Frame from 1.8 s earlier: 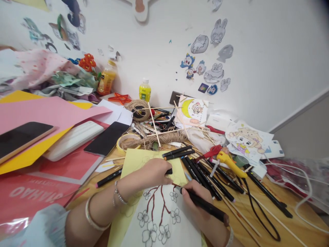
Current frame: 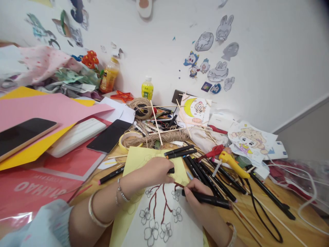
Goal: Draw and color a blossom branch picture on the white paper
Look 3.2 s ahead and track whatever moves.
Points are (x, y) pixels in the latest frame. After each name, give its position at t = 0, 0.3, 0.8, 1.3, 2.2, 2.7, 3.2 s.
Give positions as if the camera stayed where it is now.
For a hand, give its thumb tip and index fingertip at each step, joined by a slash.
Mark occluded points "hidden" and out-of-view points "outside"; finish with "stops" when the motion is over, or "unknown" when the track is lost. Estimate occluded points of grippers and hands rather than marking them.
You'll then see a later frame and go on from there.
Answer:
white paper with blossom branch drawing: (162, 218) (162, 218) (162, 218) (162, 218) (161, 207) (160, 181) (158, 162)
black marker with brown tip: (207, 199) (207, 199) (206, 197) (212, 194) (198, 190) (199, 189) (201, 188)
black marker cap: (171, 171) (171, 171) (171, 171) (166, 164) (140, 178) (142, 137) (158, 132)
left hand: (172, 180)/(168, 176) (173, 180)/(168, 176) (173, 180)/(168, 176) (167, 172)/(162, 170) (136, 194)/(144, 183) (138, 146)/(148, 144) (161, 138)/(161, 137)
right hand: (186, 188)/(188, 198) (186, 188)/(188, 198) (186, 187)/(187, 195) (193, 178)/(191, 177) (191, 178)/(185, 167) unknown

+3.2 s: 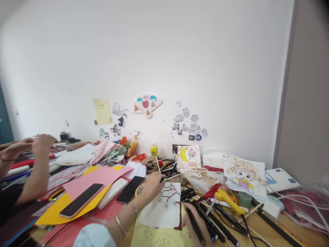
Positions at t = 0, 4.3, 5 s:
white paper with blossom branch drawing: (162, 205) (158, 232) (156, 234)
black marker with brown tip: (195, 224) hidden outside
black marker cap: (161, 180) (176, 200) (182, 210)
left hand: (163, 184)/(163, 184) (178, 212)/(180, 208) (183, 217)/(181, 215)

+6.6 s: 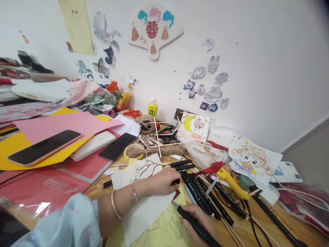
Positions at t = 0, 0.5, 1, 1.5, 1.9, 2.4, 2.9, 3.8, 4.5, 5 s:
black marker with brown tip: (198, 226) (198, 226) (199, 227) (199, 227) (198, 229) (198, 230) (197, 229) (195, 232) stops
right hand: (185, 219)/(181, 210) (186, 218)/(181, 210) (186, 218)/(181, 210) (187, 218)/(181, 210) (185, 220)/(180, 211) (184, 222)/(179, 212) (182, 223)/(179, 211) (180, 227)/(175, 215) stops

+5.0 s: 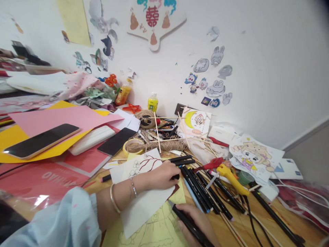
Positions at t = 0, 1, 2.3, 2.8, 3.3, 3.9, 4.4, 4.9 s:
white paper with blossom branch drawing: (143, 196) (143, 196) (143, 196) (143, 196) (143, 196) (143, 196) (143, 196) (142, 187)
black marker with brown tip: (192, 226) (193, 225) (186, 233) (186, 233) (187, 231) (191, 226) (210, 216) hidden
black marker cap: (175, 177) (175, 177) (176, 177) (175, 177) (176, 177) (176, 177) (173, 166) hidden
left hand: (177, 182)/(175, 182) (177, 182)/(175, 182) (177, 181)/(175, 182) (177, 181)/(175, 182) (177, 182)/(175, 182) (177, 182)/(175, 182) (176, 169)/(177, 171) (119, 167)/(117, 165)
right hand: (179, 223)/(174, 210) (180, 217)/(176, 206) (175, 228)/(170, 214) (176, 232)/(169, 217) (178, 232)/(168, 215) (178, 221)/(173, 208) (199, 205)/(197, 195) unknown

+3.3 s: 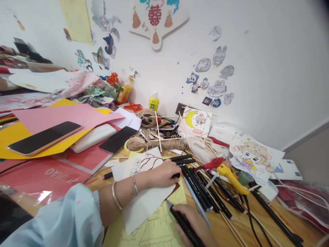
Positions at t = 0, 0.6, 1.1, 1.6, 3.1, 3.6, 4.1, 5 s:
white paper with blossom branch drawing: (145, 194) (145, 194) (145, 194) (143, 185) (169, 173) (157, 191) (157, 195) (155, 208)
black marker with brown tip: (187, 228) (191, 224) (210, 214) hidden (213, 210) (199, 213) (192, 214) (217, 212)
black marker cap: (176, 176) (176, 176) (174, 164) hidden (129, 140) (132, 163) (130, 168) hidden
left hand: (177, 180)/(176, 181) (177, 180)/(176, 180) (177, 167)/(178, 170) (120, 165)/(119, 163) (145, 145)/(131, 143) (134, 170)/(137, 164) (136, 175)/(136, 170) (181, 194)/(180, 183)
right hand: (177, 229)/(168, 213) (178, 219)/(173, 206) (199, 203)/(197, 193) unknown

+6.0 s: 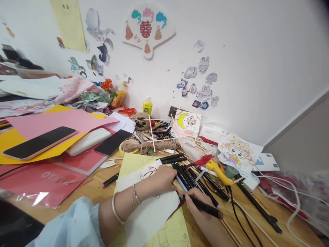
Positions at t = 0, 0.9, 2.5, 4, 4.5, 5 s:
black marker with brown tip: (203, 206) (202, 207) (205, 206) (205, 207) (211, 200) (208, 203)
left hand: (175, 189)/(175, 182) (175, 188)/(176, 183) (175, 188)/(176, 183) (175, 185)/(175, 182) (158, 170)/(158, 165) (169, 185)/(168, 169)
right hand: (186, 195)/(185, 203) (186, 195)/(185, 202) (189, 194)/(191, 205) (189, 195)/(192, 207) (195, 186)/(193, 193) (190, 189)/(188, 191)

